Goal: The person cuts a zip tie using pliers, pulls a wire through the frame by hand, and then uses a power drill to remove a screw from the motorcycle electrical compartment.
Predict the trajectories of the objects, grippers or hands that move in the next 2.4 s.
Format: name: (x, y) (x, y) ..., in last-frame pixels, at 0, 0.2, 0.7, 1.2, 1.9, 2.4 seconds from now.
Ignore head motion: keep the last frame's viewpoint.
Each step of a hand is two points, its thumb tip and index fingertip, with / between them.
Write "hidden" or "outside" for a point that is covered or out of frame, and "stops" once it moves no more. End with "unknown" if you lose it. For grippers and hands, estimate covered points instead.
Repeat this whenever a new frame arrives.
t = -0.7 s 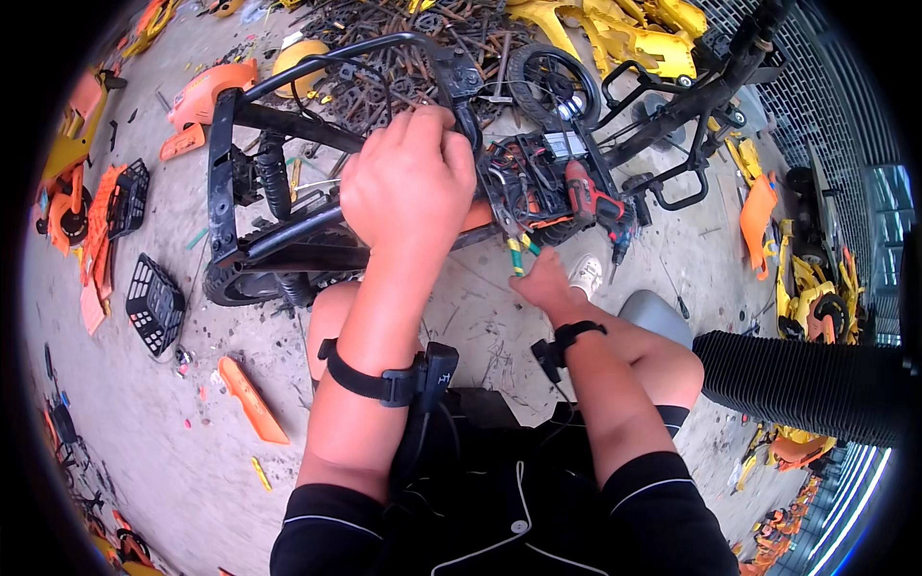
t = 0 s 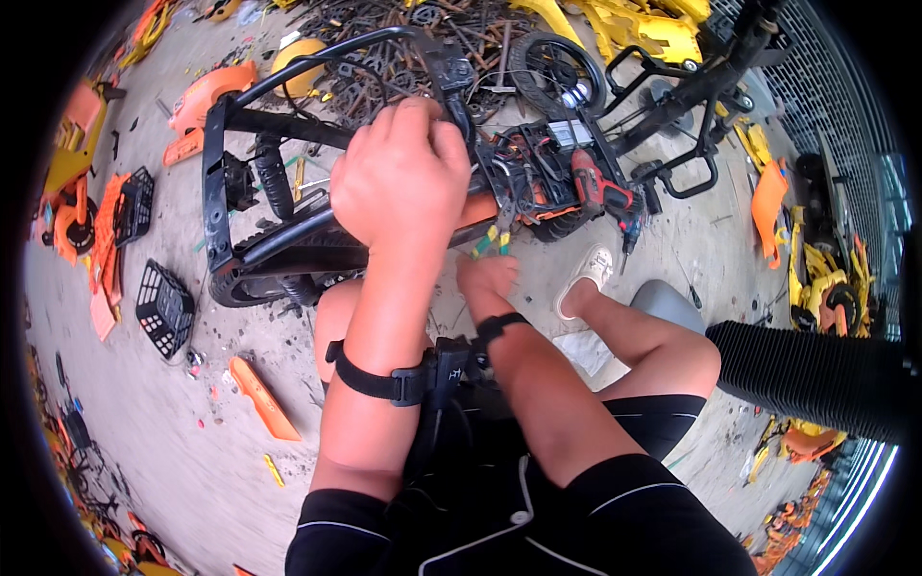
pliers with green and yellow handles: (498, 232) (494, 232) (517, 233) (531, 222) (493, 231) (516, 231)
right hand: (461, 258)/(502, 266) (455, 250)/(491, 265) (509, 274)/(542, 251) (556, 255)/(557, 219) (458, 256)/(495, 265) (514, 272)/(545, 249)

